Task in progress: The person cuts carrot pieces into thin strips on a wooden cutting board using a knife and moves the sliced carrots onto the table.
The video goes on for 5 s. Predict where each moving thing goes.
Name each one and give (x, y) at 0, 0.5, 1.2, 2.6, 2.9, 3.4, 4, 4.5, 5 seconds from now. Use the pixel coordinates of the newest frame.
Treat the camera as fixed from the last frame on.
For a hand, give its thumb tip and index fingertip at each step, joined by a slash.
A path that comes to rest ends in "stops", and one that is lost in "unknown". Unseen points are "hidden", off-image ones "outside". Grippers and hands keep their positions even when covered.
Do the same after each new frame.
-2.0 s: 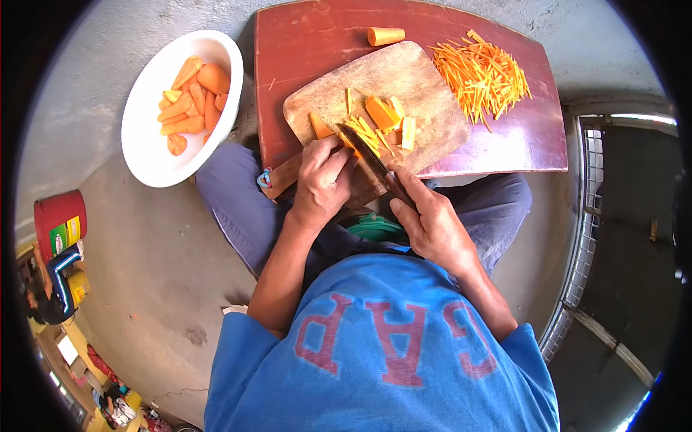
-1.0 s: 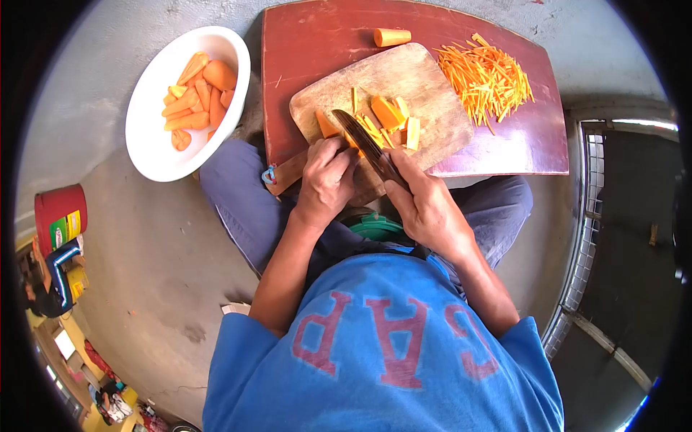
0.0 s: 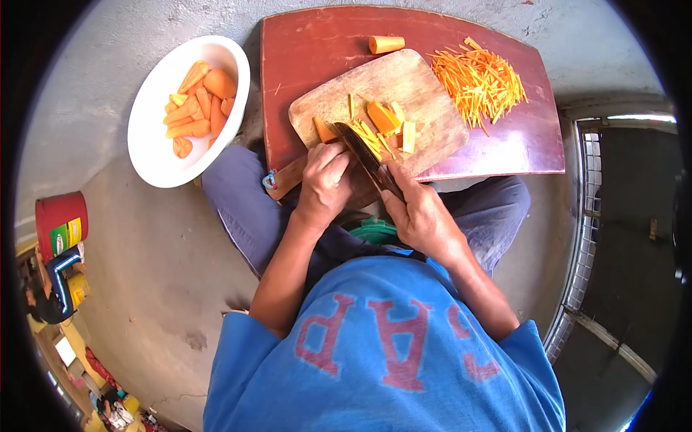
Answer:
kitchen knife: (368, 158) (362, 154) (369, 150) (383, 173) (385, 172) (408, 158) (412, 159) (412, 152) (404, 165)
stack of carrot slices: (381, 117) (381, 117) (381, 117) (382, 119) (379, 119) (374, 130) (368, 150) stops
bunch of thin carrot strips: (369, 138) (369, 138) (369, 138) (369, 138) (369, 138) (383, 114) (392, 108) stops
left hand: (349, 159)/(353, 155) (349, 160)/(354, 157) (349, 158)/(354, 152) (371, 117)/(383, 110) (370, 120)/(384, 112) (355, 135)/(368, 120) (356, 163)/(368, 133) (352, 158)/(364, 117) (363, 167)/(367, 119)
right hand: (387, 195)/(387, 163) (379, 189)/(378, 157) (386, 187)/(389, 154) (404, 218)/(400, 177) (404, 219)/(401, 179) (420, 180)/(416, 155) (425, 191)/(425, 162) (429, 189)/(428, 158) (416, 201)/(417, 168)

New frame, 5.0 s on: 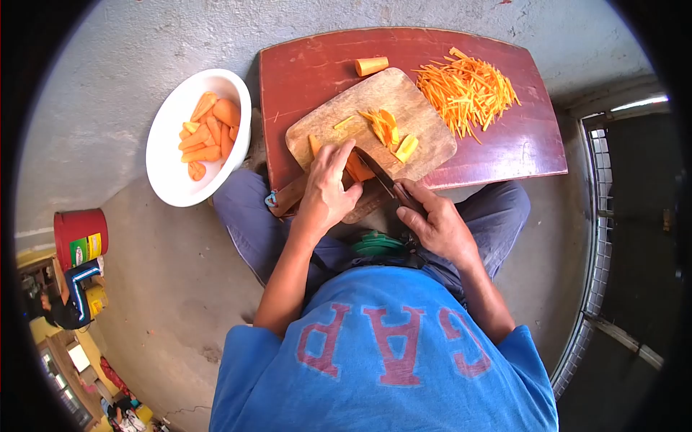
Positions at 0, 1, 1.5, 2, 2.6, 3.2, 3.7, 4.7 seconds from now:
kitchen knife: (387, 178) (383, 182) (379, 179) (365, 163) (368, 168) (366, 168) (375, 174) (363, 168)
left hand: (353, 184)/(352, 139) (352, 177)/(353, 160) (353, 175)/(355, 158) stops
right hand: (400, 211)/(401, 180) (396, 221)/(395, 189) (395, 220)/(393, 187) (381, 198)/(381, 173) (383, 203)/(382, 176) (382, 199)/(381, 169) (389, 206)/(387, 176) (374, 201)/(372, 174)

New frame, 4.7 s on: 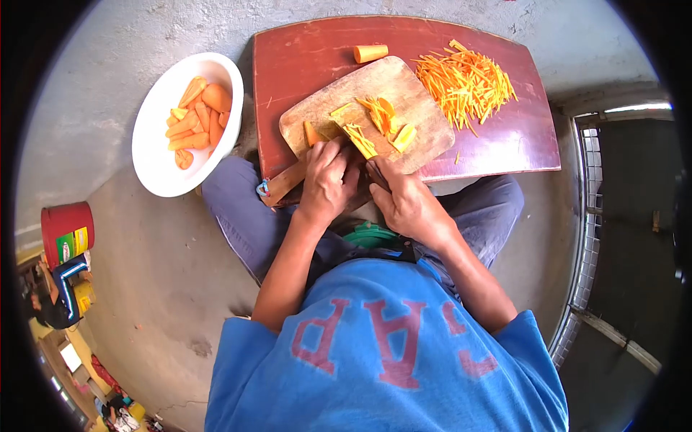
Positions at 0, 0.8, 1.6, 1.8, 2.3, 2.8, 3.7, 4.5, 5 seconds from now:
kitchen knife: (362, 157) (370, 157) (388, 171) (378, 177) (367, 162) (361, 153) (363, 167) stops
left hand: (355, 165)/(356, 149) (356, 163)/(353, 155) (350, 171)/(347, 154) (350, 170)/(350, 155) (352, 170)/(353, 156) (350, 169)/(353, 153) (349, 171)/(350, 160) (344, 167)/(349, 161) (336, 165)/(345, 159)
right hand: (373, 191)/(371, 164) (382, 190)/(381, 169) (406, 212)/(404, 184) (390, 213)/(389, 184) (376, 195)/(375, 167) (373, 190)/(373, 166) (378, 209)/(377, 174) (373, 203)/(372, 172) (375, 204)/(374, 172)

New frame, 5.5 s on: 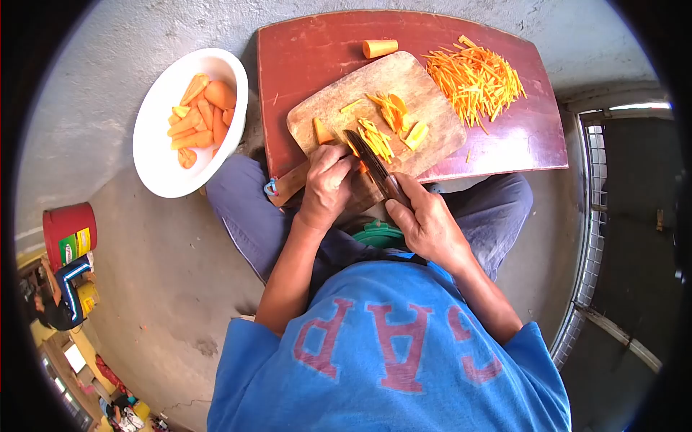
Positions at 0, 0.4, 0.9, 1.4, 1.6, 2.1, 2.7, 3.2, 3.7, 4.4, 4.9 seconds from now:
kitchen knife: (375, 167) (367, 156) (374, 164) (370, 161) (370, 147) (379, 183) (402, 133) (460, 150) (464, 151) (413, 178) (393, 170)
stack of carrot slices: (358, 161) (356, 160) (358, 163) (358, 163) (363, 158) (366, 147) hidden hidden hidden hidden hidden
stack of carrot slices: (397, 106) (397, 106) (397, 106) (397, 106) (397, 106) (397, 106) (397, 106) (403, 116) (402, 119) (361, 159) (363, 156)
bunch of thin carrot strips: (387, 112) (387, 112) (387, 112) (387, 112) (387, 112) (387, 112) (390, 110) (391, 126) stops
left hand: (352, 165)/(357, 159) (351, 165)/(356, 160) (352, 165)/(357, 160) (349, 166)/(357, 161) (350, 163)/(358, 157) (331, 156)/(332, 148) (337, 142)/(337, 134) (406, 127)/(415, 99) (406, 131)/(419, 90) (366, 173)/(363, 154) (366, 172)/(366, 155)
right hand: (390, 205)/(388, 180) (381, 190)/(380, 166) (390, 200)/(387, 181) (384, 195)/(382, 171) (384, 184)/(383, 157) (406, 219)/(400, 197) (414, 170)/(413, 150) (465, 180)/(457, 168) (466, 182)/(459, 164) (423, 212)/(421, 188) (405, 208)/(401, 177)

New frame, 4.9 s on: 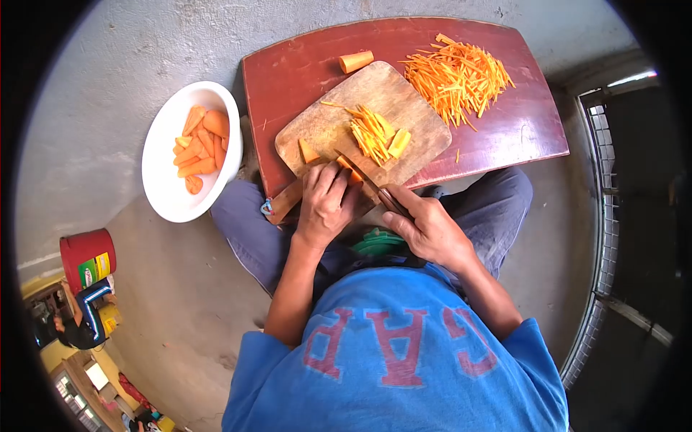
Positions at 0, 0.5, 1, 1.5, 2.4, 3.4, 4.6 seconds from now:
kitchen knife: (370, 181) (359, 172) (360, 175) (359, 178) (354, 179) (341, 175) (343, 185)
stack of carrot slices: (349, 170) (347, 165) (347, 169) (345, 169) (343, 174) (340, 180) (338, 184)
left hand: (352, 185)/(350, 169) (351, 181)/(349, 166) (346, 176)/(345, 167) (344, 176)/(344, 168) (340, 180)/(342, 170) (338, 190)/(333, 187) (333, 188)/(330, 188)
right hand: (385, 217)/(380, 187) (371, 205)/(369, 180) (376, 208)/(373, 182) (374, 215)/(373, 190) (368, 213)/(367, 193) (356, 207)/(355, 179) (360, 217)/(360, 195)

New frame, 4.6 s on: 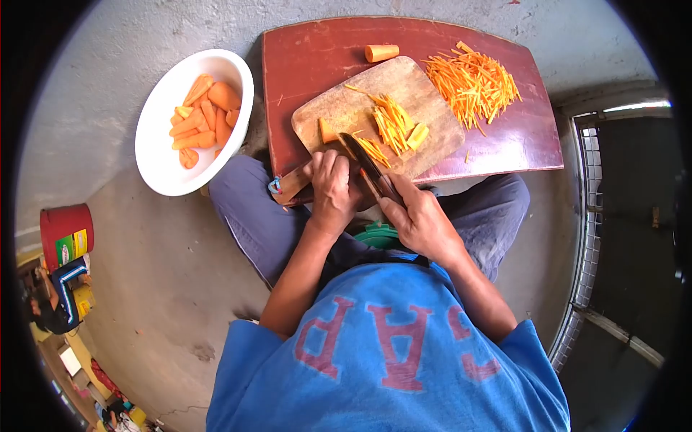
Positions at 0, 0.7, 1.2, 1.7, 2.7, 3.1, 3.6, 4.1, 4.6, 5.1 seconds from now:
kitchen knife: (369, 167) (373, 172) (386, 169) (422, 176) (422, 122) (418, 142) (416, 138) (399, 178) (404, 163) (394, 120)
stack of carrot slices: (355, 168) (355, 170) (365, 165) (364, 158) hidden hidden hidden hidden hidden hidden
thick carrot slab: (417, 136) (417, 136) (417, 136) (417, 136) (417, 136) (417, 136) (417, 136) (422, 139) (431, 111) (373, 99)
bunch of thin carrot strips: (393, 123) (393, 123) (393, 123) (393, 123) (409, 129) (440, 115) (467, 122) (538, 143) (538, 143) (481, 117)
left hand: (350, 172)/(348, 171) (347, 174)/(347, 171) (362, 160)/(356, 154) (361, 171)/(350, 142) (379, 118)/(388, 95) (336, 136)/(335, 129) (407, 130)/(409, 119) (413, 146)/(425, 134) (430, 107)/(439, 102) (360, 90)/(359, 68)
right hand: (384, 201)/(383, 180) (386, 204)/(383, 178) (401, 206)/(399, 182) (440, 201)/(428, 194) (432, 147)/(423, 143) (431, 173)/(429, 172) (425, 169)/(421, 154) (410, 215)/(412, 187) (410, 196)/(410, 177) (405, 141)/(402, 125)

